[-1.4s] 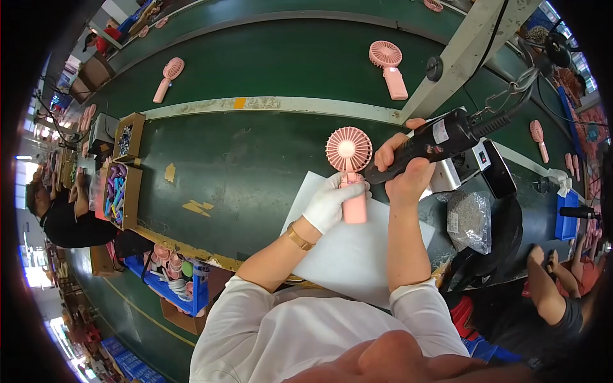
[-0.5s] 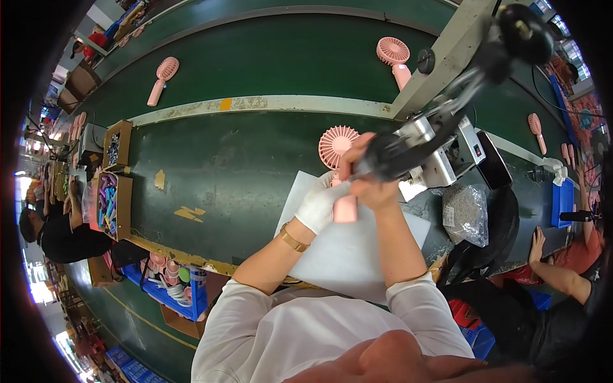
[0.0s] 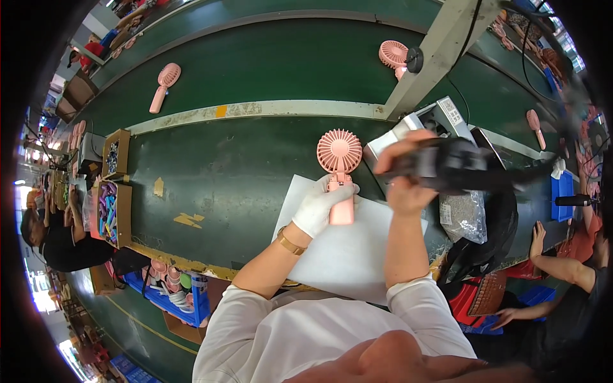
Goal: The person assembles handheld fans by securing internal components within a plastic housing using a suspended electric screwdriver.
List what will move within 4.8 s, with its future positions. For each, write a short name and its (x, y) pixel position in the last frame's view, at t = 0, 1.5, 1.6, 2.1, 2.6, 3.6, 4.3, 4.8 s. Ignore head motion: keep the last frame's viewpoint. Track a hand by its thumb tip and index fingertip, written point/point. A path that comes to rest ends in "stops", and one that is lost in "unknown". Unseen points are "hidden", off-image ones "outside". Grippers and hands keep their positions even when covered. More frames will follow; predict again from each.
black electric screwdriver: (443, 165) (405, 148) (421, 150) (422, 123) (430, 133) (443, 142) (423, 137) (320, 164)
pink handheld fan: (340, 174) (347, 169) (341, 158) (367, 66) stops
pink handheld fan: (165, 86) (165, 86) (165, 86) (165, 86) (165, 86) (277, 109) (351, 179) (350, 168)
left hand: (350, 190)/(349, 182) (364, 197)/(355, 184) (352, 186)/(343, 172) (327, 129)/(320, 125) (307, 124)/(307, 117) (313, 123)/(307, 118) (351, 186)/(350, 180) (314, 168)/(326, 154)
right hand: (391, 181)/(408, 132) (391, 172)/(378, 126) (404, 178)/(395, 122) (397, 132)/(408, 104) (408, 135)/(415, 110) (402, 150)/(426, 119) (404, 158)/(392, 121) (311, 193)/(327, 148)

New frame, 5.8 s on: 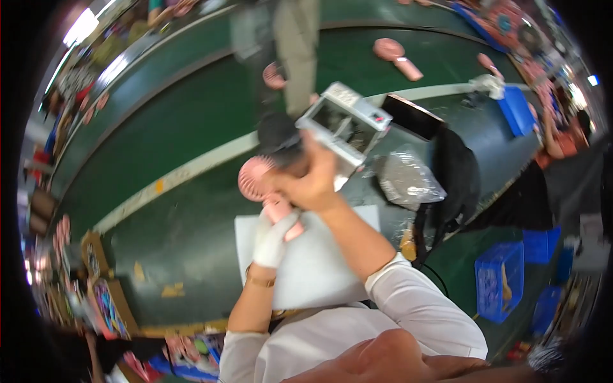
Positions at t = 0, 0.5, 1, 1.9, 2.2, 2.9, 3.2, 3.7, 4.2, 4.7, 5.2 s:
black electric screwdriver: (281, 144) (296, 153) (290, 152) (307, 135) (311, 130) (312, 123) (318, 123) (310, 135) (307, 131) (294, 131) (281, 129)
pink handheld fan: (270, 195) (255, 206) (254, 205) (193, 125) (179, 119) stops
left hand: (294, 217)/(285, 200) (299, 217)/(295, 213) (301, 214)/(293, 208) (239, 147)/(211, 135) (314, 224)/(316, 218) (309, 218)/(322, 219) (311, 218)/(324, 218) (305, 222)/(318, 220) (299, 226)/(314, 224) (309, 237)/(325, 213) (308, 235)/(323, 220)
right hand: (267, 176)/(283, 131) (284, 183)/(270, 142) (279, 184)/(269, 148) (279, 155)/(285, 128) (287, 145)/(289, 124) (292, 135)/(293, 113) (296, 137)/(295, 111) (290, 149)/(289, 124) (279, 163)/(281, 132) (264, 167)/(275, 144) (260, 166)/(274, 141)

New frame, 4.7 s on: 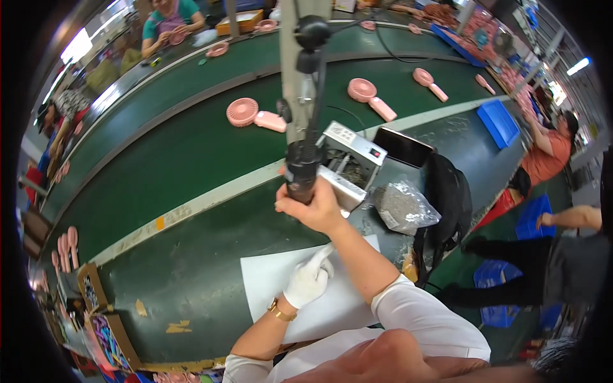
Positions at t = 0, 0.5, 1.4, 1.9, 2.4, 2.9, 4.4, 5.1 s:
left hand: (318, 271)/(333, 247) (318, 269)/(332, 254) (339, 280)/(352, 280) (347, 285)/(363, 282) (352, 293)/(362, 295) (323, 256)/(327, 231) (336, 270)/(350, 265) (348, 282)/(362, 275)
right hand: (276, 205)/(284, 182) (272, 204)/(284, 180) (281, 202)/(284, 170) (288, 197)/(290, 169) (287, 197)/(288, 167) (290, 194)/(289, 168) stops

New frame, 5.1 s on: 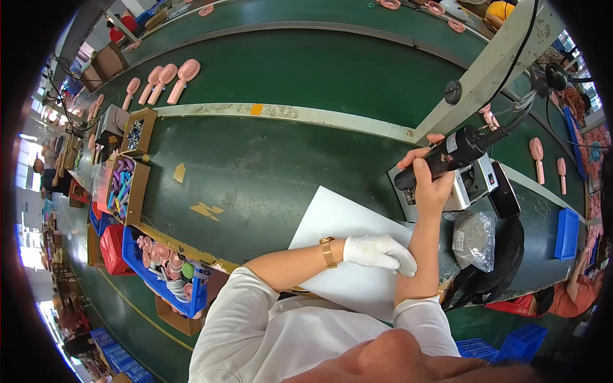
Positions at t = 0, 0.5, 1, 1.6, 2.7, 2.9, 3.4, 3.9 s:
black electric screwdriver: (445, 157) (446, 157) (447, 164) (452, 167) (451, 160) (430, 168) (393, 181) (475, 185)
pink handheld fan: (184, 80) (184, 80) (184, 80) (202, 69) (376, 189) (377, 189) (369, 187) (365, 190)
left hand: (397, 268)/(410, 270) (395, 267)/(408, 271) (241, 89)/(233, 80) (219, 84)/(210, 89) (369, 199)/(371, 192) (371, 201)/(371, 194) (365, 195)/(368, 185) (377, 206)/(374, 193)
right hand: (416, 158)/(426, 137) (416, 160)/(428, 137) (421, 167)/(435, 139) (422, 170)/(438, 144) (426, 168)/(428, 142) unknown

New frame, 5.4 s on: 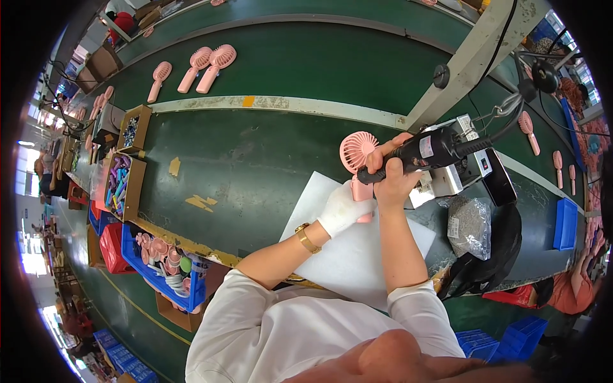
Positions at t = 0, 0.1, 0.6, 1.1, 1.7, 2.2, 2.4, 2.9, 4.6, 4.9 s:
black electric screwdriver: (419, 153) (418, 153) (470, 165) (452, 154) (451, 147) (438, 142) (427, 142) (397, 154) (418, 151) (444, 166)
pink handheld fan: (361, 174) (361, 175) (348, 100) (420, 69) stops
pink handheld fan: (216, 67) (216, 67) (216, 67) (233, 65) (362, 165) (369, 173) (356, 177) (342, 182) (358, 175) (351, 168)
left hand: (374, 203)/(363, 193) (373, 202)/(362, 191) (364, 130)/(350, 111) (234, 70)/(225, 74) (365, 185)/(364, 179) (365, 186)/(365, 182) (363, 187)/(362, 182) (363, 185)/(363, 181) (373, 203)/(366, 193) (369, 197)/(366, 185)
right hand: (389, 162)/(394, 139) (389, 161)/(394, 138) (434, 150)/(456, 137) (395, 160)/(429, 127) (409, 151)/(422, 128) (414, 154)/(411, 126) (386, 153)/(393, 129) (354, 176)/(367, 145) (392, 164)/(393, 138) (413, 167)/(422, 136)

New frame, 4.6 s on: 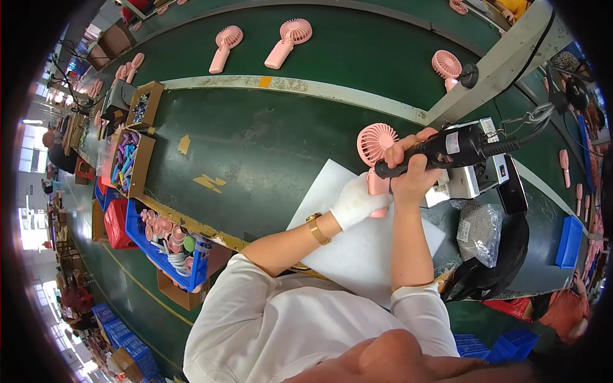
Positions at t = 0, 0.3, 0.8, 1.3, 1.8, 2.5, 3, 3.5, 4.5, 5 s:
black electric screwdriver: (443, 150) (467, 169) (489, 171) (474, 164) (471, 160) (449, 146) (422, 151) (473, 150) (443, 150) (473, 170)
pink handheld fan: (378, 168) (373, 160) (387, 51) stops
pink handheld fan: (288, 42) (288, 42) (306, 44) (314, 55) (346, 148) (368, 164) (355, 170) (357, 168) (374, 167) (371, 161)
left hand: (388, 197)/(381, 186) (385, 191)/(383, 178) (317, 52)/(300, 46) (341, 79)/(333, 72) (380, 175)/(378, 169) (376, 179)/(376, 173) (379, 179)/(378, 175) (386, 189)/(385, 179) (384, 197)/(380, 183) (384, 185)/(381, 178)
right hand: (416, 161)/(417, 134) (438, 167)/(448, 135) (456, 159)/(481, 140) (458, 156)/(481, 134) (442, 152)/(456, 130) (417, 150)/(423, 124) (374, 166)/(395, 133) (445, 141)/(459, 129) (416, 161)/(420, 129) (435, 165)/(450, 138)

